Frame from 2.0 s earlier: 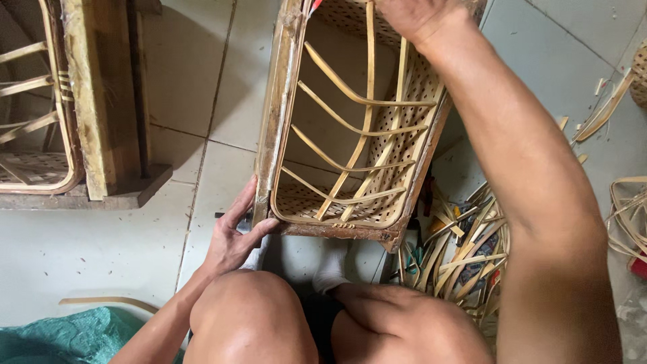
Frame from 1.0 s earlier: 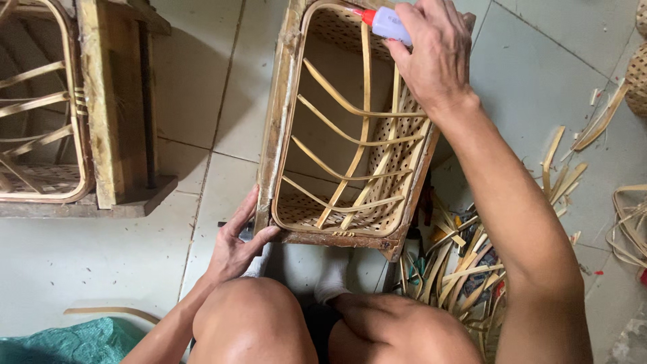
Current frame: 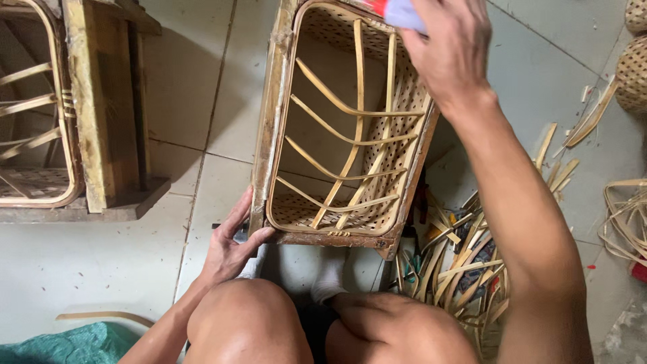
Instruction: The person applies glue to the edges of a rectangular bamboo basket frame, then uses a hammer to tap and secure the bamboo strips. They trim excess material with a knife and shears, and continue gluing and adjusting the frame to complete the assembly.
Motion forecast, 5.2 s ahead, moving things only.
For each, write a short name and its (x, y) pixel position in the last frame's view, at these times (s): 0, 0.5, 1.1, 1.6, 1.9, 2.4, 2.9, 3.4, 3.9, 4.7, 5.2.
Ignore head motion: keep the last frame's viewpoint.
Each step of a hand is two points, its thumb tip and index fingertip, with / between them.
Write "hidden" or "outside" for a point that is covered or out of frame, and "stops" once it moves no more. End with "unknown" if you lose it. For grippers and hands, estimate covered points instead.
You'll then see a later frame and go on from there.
woven bamboo basket in wooden mold: (349, 119) (347, 122) (342, 124) (333, 125) (333, 128) (334, 128) (337, 134) (339, 137) (342, 139) (342, 145) (343, 148)
small glue bottle with red nozzle: (398, 11) (420, 32) (454, 55) (435, 127) (435, 128) (420, 166) (406, 212) (415, 222) (416, 190) (402, 253) (396, 250)
right hand: (402, 25)/(408, 2) (427, 40)/(435, 32) (449, 70)/(466, 52) (440, 131)/(425, 134) (442, 130)/(425, 138) (426, 167)/(413, 172) (410, 217)/(402, 219) (418, 225)/(407, 218) (420, 193)/(409, 198) (395, 259)/(411, 243) (393, 257)/(404, 241)

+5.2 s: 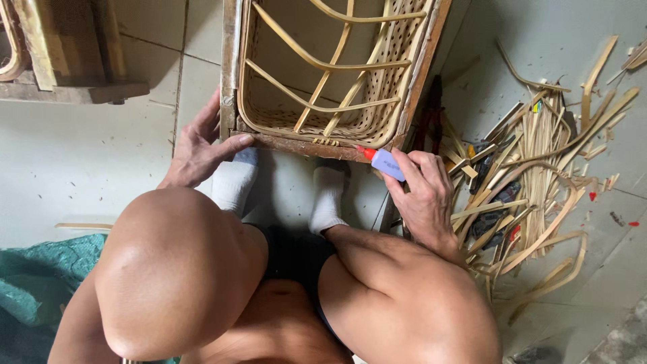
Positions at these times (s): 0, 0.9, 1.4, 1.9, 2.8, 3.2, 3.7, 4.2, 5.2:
woven bamboo basket in wooden mold: (332, 45) (338, 41) (341, 36) (340, 34) (339, 32) (333, 40) (322, 22) (340, 26) outside
small glue bottle with red nozzle: (386, 164) (332, 149) (311, 147) (295, 146) (271, 146) (405, 95) (494, 77) (500, 70) (500, 70)
left hand: (249, 142)/(224, 84) (246, 143)/(221, 86) (245, 143)/(218, 84) (243, 145)/(217, 85) (242, 145)/(215, 85) (235, 144)/(218, 92) outside outside (228, 34)/(216, 44)
right hand: (384, 174)/(396, 151) (344, 165)/(349, 139) (328, 163)/(330, 137) (315, 161)/(315, 136) (295, 160)/(293, 137) (406, 114)/(417, 95) (481, 69)/(491, 70) (471, 17)/(461, 26) (441, 102)/(428, 96)

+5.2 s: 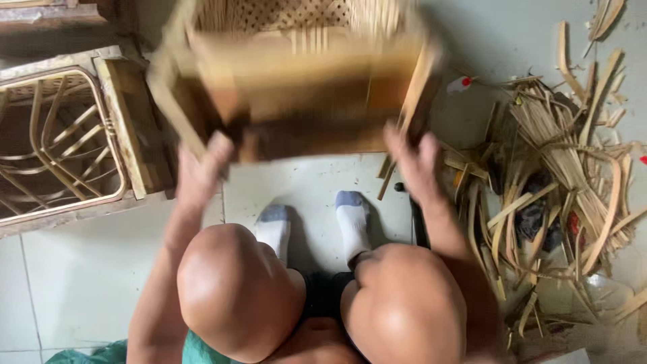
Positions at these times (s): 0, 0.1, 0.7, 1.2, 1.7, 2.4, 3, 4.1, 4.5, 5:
woven bamboo basket in wooden mold: (298, 66) (300, 92) (280, 112) (281, 115) (281, 115) (288, 124) (298, 121) (288, 119) (285, 119) (280, 121)
knife with dark blade and wooden handle: hidden hidden hidden hidden hidden hidden (483, 251) (405, 224) (385, 222) (417, 214)
left hand: (223, 147)/(223, 154) (248, 178)/(243, 182) (259, 219)/(259, 217) (232, 188)/(231, 174) (318, 206)/(323, 172) (316, 207)/(323, 174) (327, 207)/(324, 178) (324, 201)/(339, 175) (322, 203)/(337, 176) (302, 201)/(312, 173)
right hand: (393, 137)/(390, 135) (375, 180)/(377, 178) (346, 202)/(352, 188) (431, 222)/(434, 219) (418, 224)/(423, 218) (477, 213)/(475, 211) (475, 257)/(480, 255) (362, 216)/(363, 193) (369, 224)/(359, 195) (392, 221)/(389, 187)

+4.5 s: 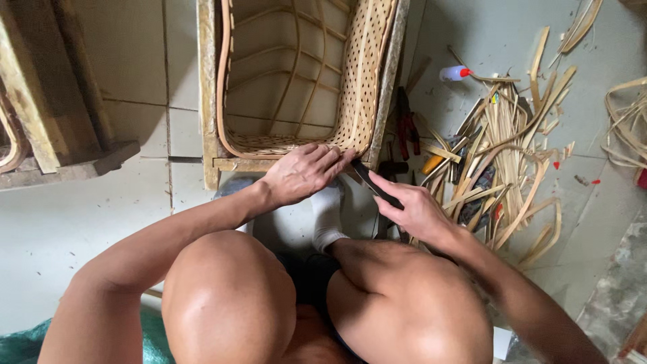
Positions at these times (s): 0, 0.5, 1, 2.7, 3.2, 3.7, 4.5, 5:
woven bamboo basket in wooden mold: (298, 63) (300, 65) (320, 62) (310, 55) (293, 41) (301, 42) (296, 42) (305, 44)
knife with dark blade and wooden handle: (396, 202) (438, 200) (336, 225) hidden hidden outside hidden hidden
left hand: (324, 173)/(352, 146) (311, 171)/(334, 142) (216, 148)/(210, 121) (247, 105)/(199, 74) (263, 88)/(182, 45) (262, 36)/outside (256, 43)/outside (261, 33)/outside
right hand: (378, 202)/(370, 170) (412, 204)/(407, 167) (294, 212)/(283, 182) (158, 18)/(172, 19) unknown

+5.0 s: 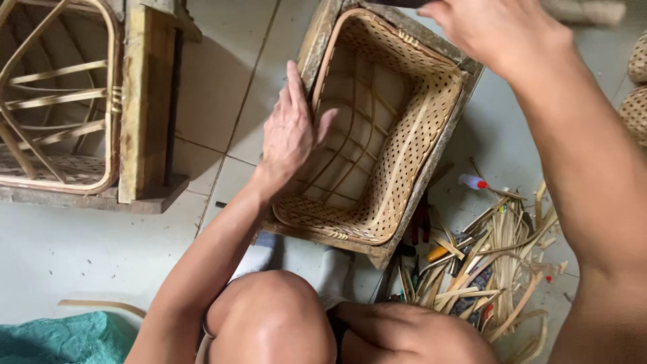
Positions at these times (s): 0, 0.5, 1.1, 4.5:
left hand: (332, 108)/(283, 62) (317, 112)/(283, 63) (313, 112)/(292, 68) unknown

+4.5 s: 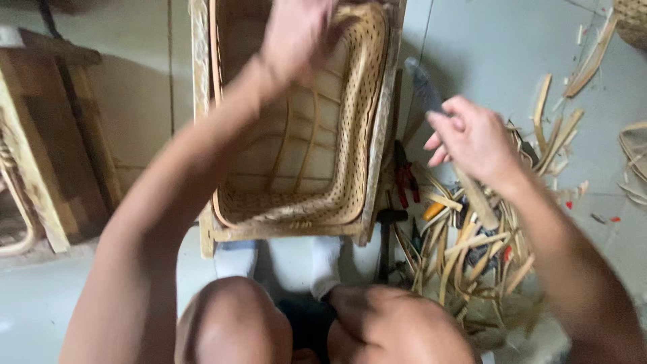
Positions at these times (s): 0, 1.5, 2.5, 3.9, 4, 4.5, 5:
woven bamboo basket in wooden mold: hidden (293, 114) (282, 123) (291, 109) (292, 105) (305, 59) (301, 82)
knife with dark blade and wooden handle: (453, 150) (416, 156) (435, 206) (402, 236) stops
right hand: (436, 110)/(434, 118) (395, 126)/(394, 135) (427, 208)/(423, 198) (334, 223)/(358, 200) (341, 216)/(359, 194) (428, 94)/(441, 73) (323, 179)/(338, 146)

